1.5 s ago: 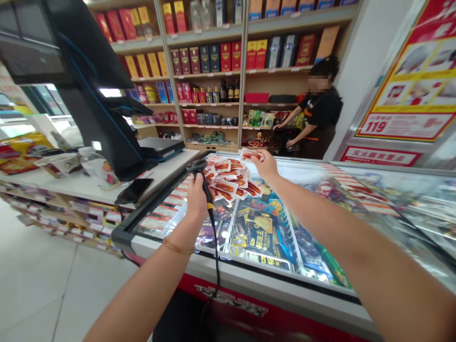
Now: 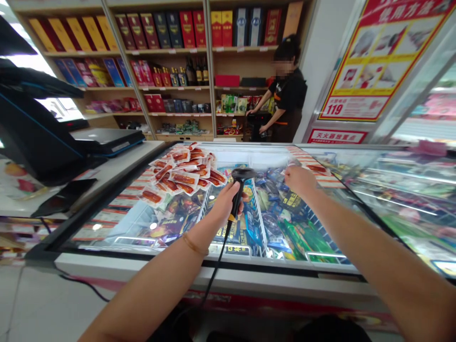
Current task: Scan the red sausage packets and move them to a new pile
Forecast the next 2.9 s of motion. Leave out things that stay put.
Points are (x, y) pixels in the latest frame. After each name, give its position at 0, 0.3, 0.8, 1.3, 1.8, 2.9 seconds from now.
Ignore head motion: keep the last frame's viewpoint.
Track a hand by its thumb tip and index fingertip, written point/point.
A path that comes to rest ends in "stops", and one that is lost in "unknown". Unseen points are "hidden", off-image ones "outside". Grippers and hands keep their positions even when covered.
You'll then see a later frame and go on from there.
black handheld barcode scanner: (240, 181) (240, 181) (248, 186) (249, 186) (257, 187) (234, 176)
red sausage packet: hidden (275, 190) (279, 194) (276, 184) (276, 171) (269, 174)
left hand: (241, 181)/(241, 189) (241, 182)/(239, 190) (249, 188)/(247, 195) (249, 188)/(246, 195) (255, 197)/(253, 200) (235, 179)/(235, 185)

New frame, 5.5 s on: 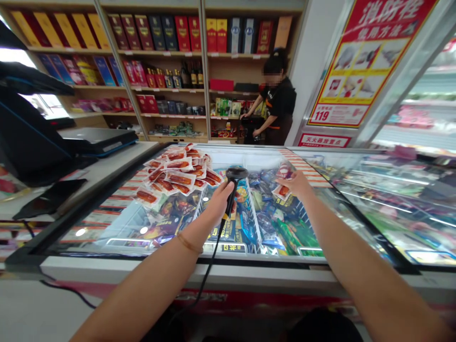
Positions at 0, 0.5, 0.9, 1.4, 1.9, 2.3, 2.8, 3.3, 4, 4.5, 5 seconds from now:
black handheld barcode scanner: (234, 180) (245, 183) (244, 181) (249, 184) (227, 175) (127, 168) (97, 173) (180, 171) (273, 186) (281, 182) (282, 180)
red sausage packet: (283, 191) (278, 178) (274, 175) (274, 174) (264, 175) (198, 150) (179, 153) hidden hidden hidden hidden
left hand: (236, 181)/(235, 188) (245, 190)/(242, 194) (240, 188)/(241, 191) (244, 192)/(245, 196) (228, 177)/(227, 184) (125, 165)/(136, 174) (96, 173)/(109, 181) (181, 170)/(186, 178) (241, 179)/(239, 178) (186, 145)/(172, 150) (184, 145)/(183, 146)
right hand: (276, 181)/(288, 176) (277, 173)/(278, 178) (271, 172)/(271, 173) (271, 171)/(271, 173) (264, 175)/(265, 172) (207, 153)/(208, 147) (185, 159)/(188, 154) (206, 177)/(205, 177) (276, 198)/(278, 200) (279, 196)/(281, 194) (280, 195)/(282, 194)

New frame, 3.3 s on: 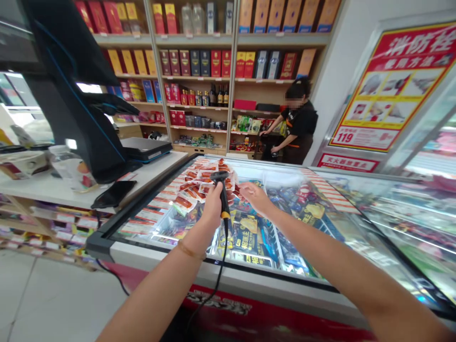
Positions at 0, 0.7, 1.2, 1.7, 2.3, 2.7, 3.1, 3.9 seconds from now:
black handheld barcode scanner: (221, 182) (302, 205) (310, 201) (310, 200) (318, 198) (312, 201) (309, 203) (308, 208)
red sausage packet: hidden hidden hidden (227, 160) (266, 205) (270, 206) (270, 197) (269, 187)
left hand: (223, 182)/(224, 188) (272, 195)/(269, 194) (220, 159)/(207, 162) (219, 159)/(217, 159) (262, 188)/(262, 189) (272, 215)/(261, 210) (264, 204)/(260, 202) (258, 188)/(261, 188)
right hand: (240, 190)/(237, 189) (305, 216)/(307, 219) (308, 216)/(310, 214) (309, 214)/(310, 213) (313, 204)/(317, 206) (307, 209)/(311, 212) (305, 211)/(309, 213) (300, 219)/(304, 222)

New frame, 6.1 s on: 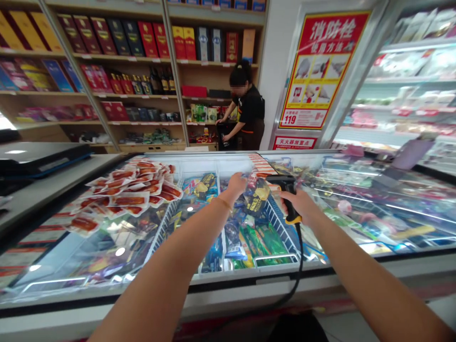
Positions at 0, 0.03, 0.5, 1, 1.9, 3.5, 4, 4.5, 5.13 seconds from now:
black handheld barcode scanner: (284, 185) (281, 184) (230, 190) (235, 194) (232, 196) (282, 193) (303, 186) (298, 188) (220, 193)
red sausage packet: hidden hidden (160, 182) (196, 199) (195, 193) (246, 188) (270, 175) stops
left hand: (246, 179)/(246, 177) (242, 179)/(242, 177) (175, 197)/(179, 193) (189, 191)/(194, 184) (188, 192)/(190, 195) (236, 187)/(238, 192) (261, 178)/(259, 176) (249, 176)/(242, 171) (171, 198)/(177, 200)
right hand: (275, 194)/(280, 194) (272, 193)/(277, 193) (222, 199)/(229, 199) (227, 203)/(233, 202) (223, 206)/(230, 206) (272, 200)/(280, 203) (294, 189)/(299, 193) (288, 192)/(294, 196) (213, 200)/(219, 201)

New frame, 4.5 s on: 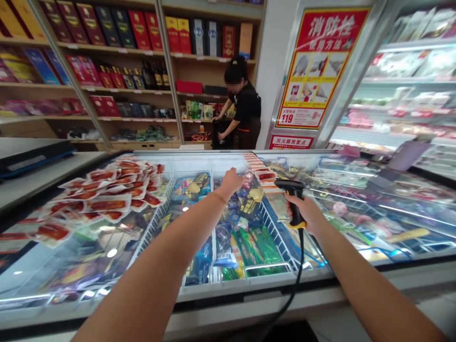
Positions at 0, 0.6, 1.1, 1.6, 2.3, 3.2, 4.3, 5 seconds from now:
black handheld barcode scanner: (293, 192) (207, 197) (214, 203) (213, 205) (206, 204) (196, 213) (278, 187) (213, 197)
red sausage packet: hidden (140, 197) (181, 218) (185, 212) (178, 196) (182, 192) (264, 183) (264, 183)
left hand: (242, 177)/(235, 172) (155, 202)/(163, 204) (177, 208)/(168, 214) (194, 226)/(180, 222) (172, 197)/(173, 201) (168, 193)/(170, 193) (237, 183)/(235, 178) (156, 206)/(153, 203)
right hand: (282, 195)/(288, 200) (200, 206)/(206, 206) (206, 213)/(213, 211) (204, 215)/(211, 215) (198, 218)/(208, 218) (190, 229)/(200, 230) (267, 195)/(274, 199) (204, 208)/(211, 210)

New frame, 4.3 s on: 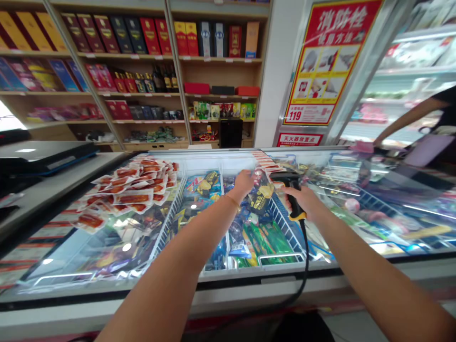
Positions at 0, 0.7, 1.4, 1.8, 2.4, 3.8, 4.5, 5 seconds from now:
black handheld barcode scanner: (289, 181) (228, 191) (232, 191) (227, 193) (212, 202) (292, 188) (219, 192) (225, 192)
red sausage packet: hidden (151, 195) (183, 199) (193, 193) (190, 187) (278, 187) stops
red sausage packet: (133, 199) (133, 199) (133, 199) (133, 199) (133, 199) (133, 199) (119, 215) (192, 209)
left hand: (248, 179)/(246, 174) (175, 199)/(171, 197) (185, 199)/(178, 192) (186, 195)/(185, 197) (185, 188)/(185, 187) (253, 183)/(250, 176) (130, 220)/(133, 213) (185, 214)/(184, 210)
right hand: (279, 189)/(285, 192) (220, 200)/(226, 202) (226, 200)/(230, 201) (221, 204)/(227, 205) (209, 217)/(215, 217) (282, 194)/(288, 197) (212, 199)/(218, 201) (218, 202)/(224, 202)

